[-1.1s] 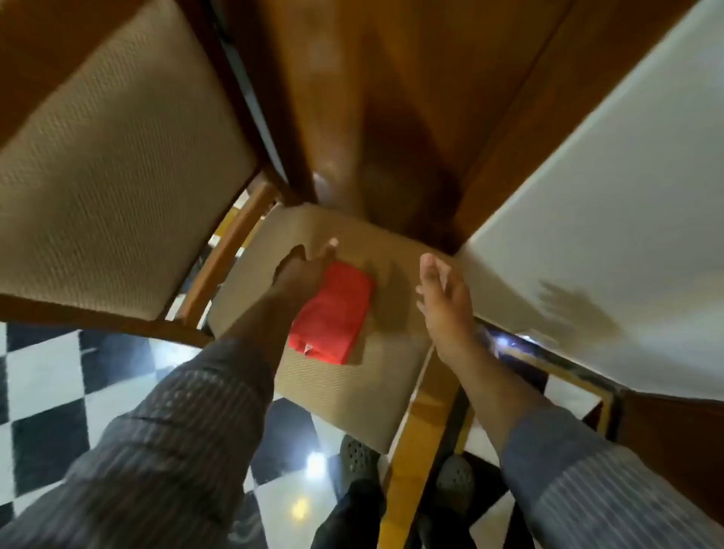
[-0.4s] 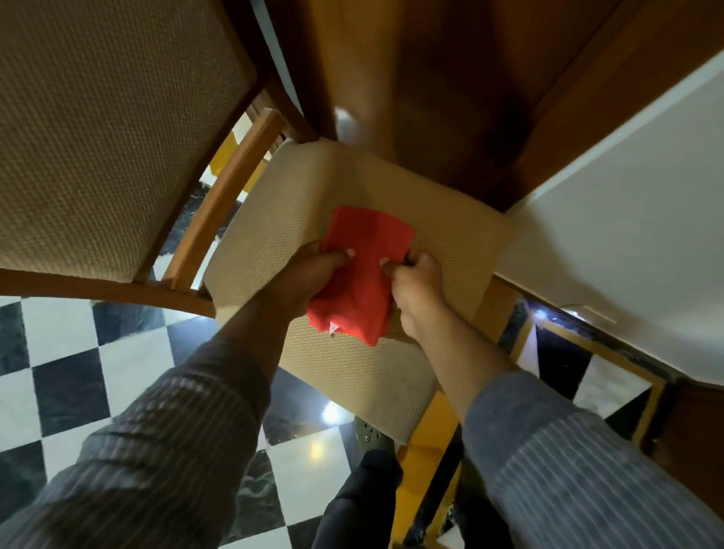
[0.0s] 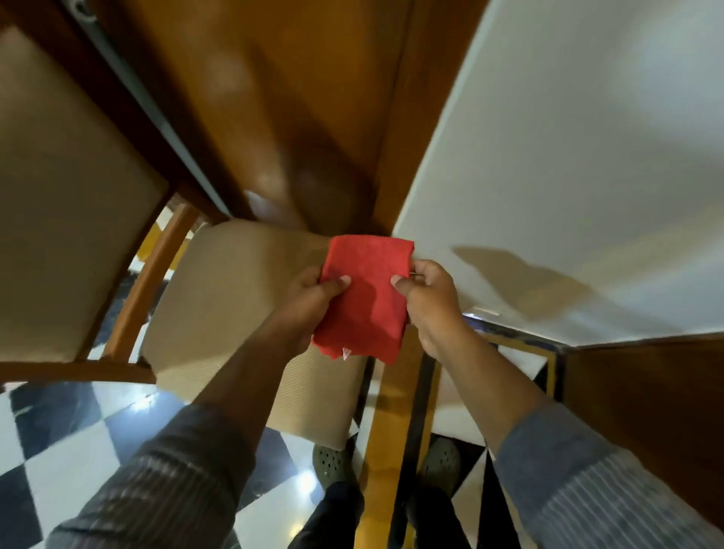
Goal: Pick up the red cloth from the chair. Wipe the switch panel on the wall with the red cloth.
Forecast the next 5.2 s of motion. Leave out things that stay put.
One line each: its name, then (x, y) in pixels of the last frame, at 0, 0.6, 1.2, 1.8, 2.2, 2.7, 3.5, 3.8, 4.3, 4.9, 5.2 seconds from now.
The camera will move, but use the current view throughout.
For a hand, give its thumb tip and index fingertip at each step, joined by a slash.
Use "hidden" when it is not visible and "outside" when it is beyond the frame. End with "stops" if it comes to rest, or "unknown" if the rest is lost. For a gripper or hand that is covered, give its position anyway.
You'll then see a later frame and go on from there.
left hand: (346, 280)/(350, 273) outside unknown
right hand: (394, 272)/(396, 260) outside unknown

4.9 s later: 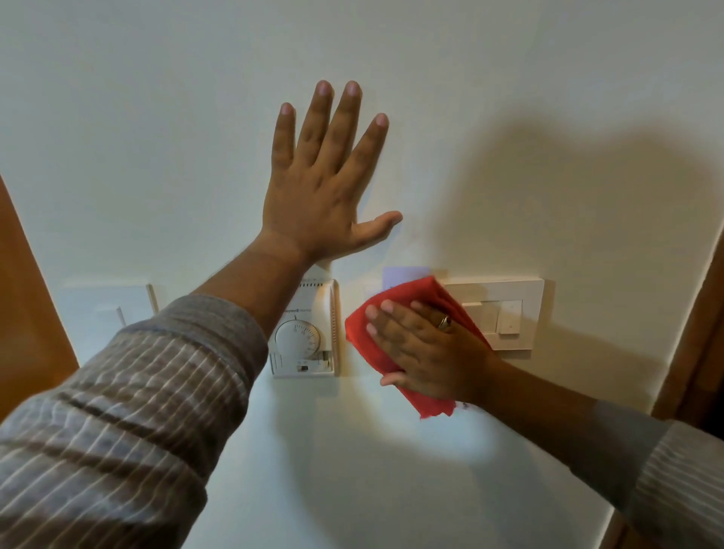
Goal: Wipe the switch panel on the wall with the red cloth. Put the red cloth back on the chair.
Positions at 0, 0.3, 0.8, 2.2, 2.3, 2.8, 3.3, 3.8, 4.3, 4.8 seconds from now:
red cloth: (417, 343) (429, 346) (420, 341) (432, 343) (422, 341) (434, 354) (426, 377) (383, 400) (217, 524) outside
left hand: (398, 205)/(372, 108) (395, 206)/(343, 119) (360, 162)/(294, 58) (359, 162)/(295, 63) (358, 160)/(295, 61) (359, 175)/(299, 75) (376, 416)/(344, 370) (370, 335)/(380, 337) (183, 453)/(195, 449) outside
right hand: (380, 369)/(369, 318) (384, 362)/(393, 303) (374, 366)/(376, 307) (400, 354)/(384, 318) (388, 352)/(369, 318) (413, 358)/(390, 328) (447, 318)/(448, 318) (409, 297)/(404, 299) (248, 479)/(267, 438) outside

